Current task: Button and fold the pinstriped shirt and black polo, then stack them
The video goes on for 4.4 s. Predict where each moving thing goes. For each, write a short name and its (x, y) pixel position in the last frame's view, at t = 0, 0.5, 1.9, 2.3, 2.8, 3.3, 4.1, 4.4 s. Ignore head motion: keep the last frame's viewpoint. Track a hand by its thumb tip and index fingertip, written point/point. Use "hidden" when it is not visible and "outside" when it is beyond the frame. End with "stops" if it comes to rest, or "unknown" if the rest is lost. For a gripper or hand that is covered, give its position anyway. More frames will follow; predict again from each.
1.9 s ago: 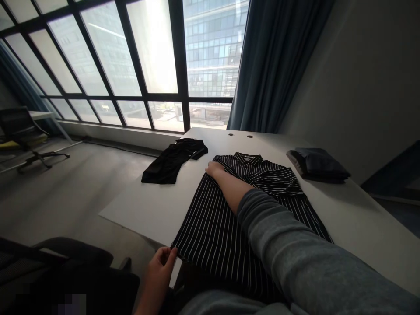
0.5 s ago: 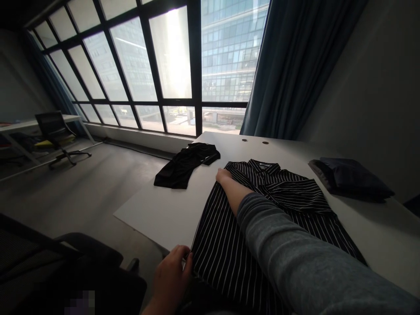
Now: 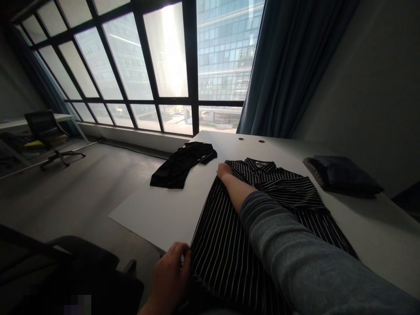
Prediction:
black pinstriped shirt: (241, 224) (266, 228) (281, 237) (285, 239) (279, 237) (280, 238) (284, 232) (286, 230)
left hand: (186, 252)/(189, 254) (210, 256)/(212, 261) outside/(268, 312) (268, 310)/(266, 309) (255, 261)/(257, 239) (255, 264)/(257, 240) (272, 185)/(265, 174) (271, 180)/(263, 172)
right hand: (219, 170)/(219, 169) (238, 163)/(236, 163) (264, 185)/(260, 184) (264, 184)/(261, 184) (250, 185)/(253, 181) (254, 183)/(256, 177) (295, 193)/(297, 187) (294, 192)/(297, 185)

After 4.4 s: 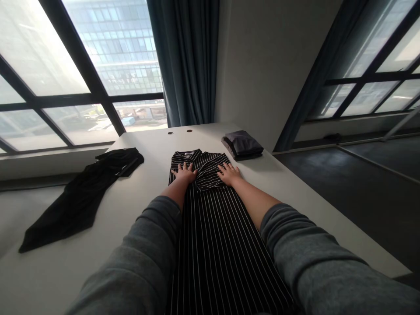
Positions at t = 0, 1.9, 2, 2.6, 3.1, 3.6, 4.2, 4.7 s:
black pinstriped shirt: (213, 214) hidden hidden (198, 195) (192, 198) (193, 203) (198, 207) (196, 205)
left hand: (198, 169)/(191, 164) (159, 195)/(160, 186) (159, 195)/(160, 186) (159, 195)/(160, 186) (159, 195)/(160, 186) (170, 188)/(172, 184) (257, 238)/(258, 236) (245, 245)/(241, 243)

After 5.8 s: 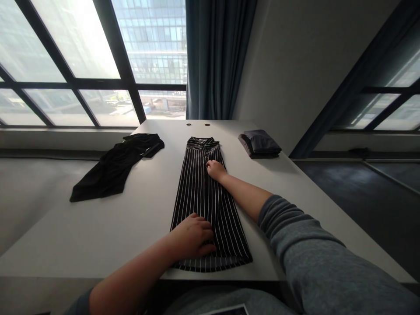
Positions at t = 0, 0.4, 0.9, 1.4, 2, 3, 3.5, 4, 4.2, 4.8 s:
left hand: (215, 251)/(209, 243) (216, 255)/(218, 246) (219, 246)/(219, 246) (217, 245)/(220, 238) (219, 230)/(217, 227) (217, 178)/(216, 169) (213, 175)/(209, 173) (208, 170)/(208, 167) (206, 169)/(207, 167) (200, 170)/(197, 171)
right hand: (210, 166)/(207, 166) (231, 228)/(235, 226) (252, 256)/(252, 261) (245, 246)/(237, 235) (244, 254)/(234, 235) (206, 153)/(206, 149) (206, 150)/(207, 149) (205, 147)/(208, 147) (206, 142)/(208, 142) (202, 149)/(203, 145)

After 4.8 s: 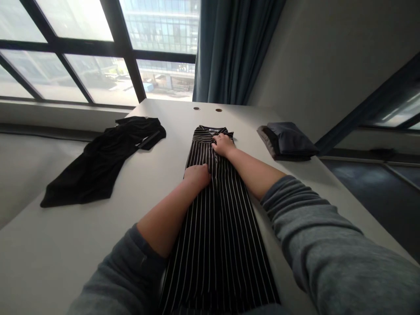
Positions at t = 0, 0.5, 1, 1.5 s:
black pinstriped shirt: (217, 197) (218, 206) (218, 213) (217, 219)
left hand: (210, 175)/(205, 174) (190, 302)/(190, 278) (179, 294)/(181, 293) (164, 296)/(165, 296)
right hand: (212, 144)/(213, 139) (241, 294)/(236, 277) (225, 299)/(224, 293) (219, 298)/(220, 308)

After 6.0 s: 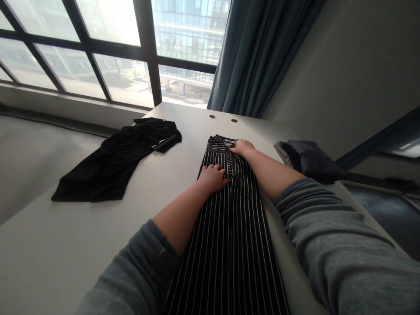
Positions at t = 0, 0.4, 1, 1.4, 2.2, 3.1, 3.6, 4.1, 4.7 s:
black pinstriped shirt: (230, 208) (227, 209) (227, 208) (227, 211) (225, 214) (236, 236) (242, 249) (244, 260) (245, 252)
left hand: (229, 181)/(227, 173) (232, 179)/(229, 173) (230, 176)/(223, 170) (227, 175)/(225, 176) (232, 180)/(230, 169) (196, 304)/(209, 270) outside outside outside
right hand: (229, 148)/(234, 148) (229, 151)/(230, 150) (232, 177)/(230, 167) (230, 187)/(229, 174) (234, 182)/(232, 172) outside/(237, 294) outside outside outside

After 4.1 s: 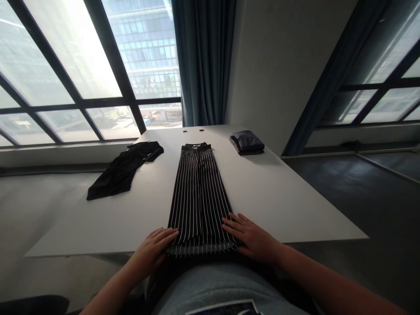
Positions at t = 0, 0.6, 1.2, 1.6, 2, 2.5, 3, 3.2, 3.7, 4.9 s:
left hand: (161, 251)/(181, 234) (161, 243)/(175, 239) (163, 242)/(176, 235) (162, 241)/(176, 236) (161, 249)/(176, 245) (162, 248)/(173, 244) (169, 202)/(169, 206) (172, 192)/(170, 198) (178, 197)/(178, 196) (179, 190)/(182, 184)
right hand: (237, 248)/(221, 228) (240, 239)/(225, 232) (244, 236)/(230, 232) (242, 233)/(230, 229) (243, 236)/(234, 235) (243, 234)/(240, 237) (233, 195)/(234, 200) (229, 188)/(229, 194) (227, 188)/(226, 188) (221, 190)/(218, 183)

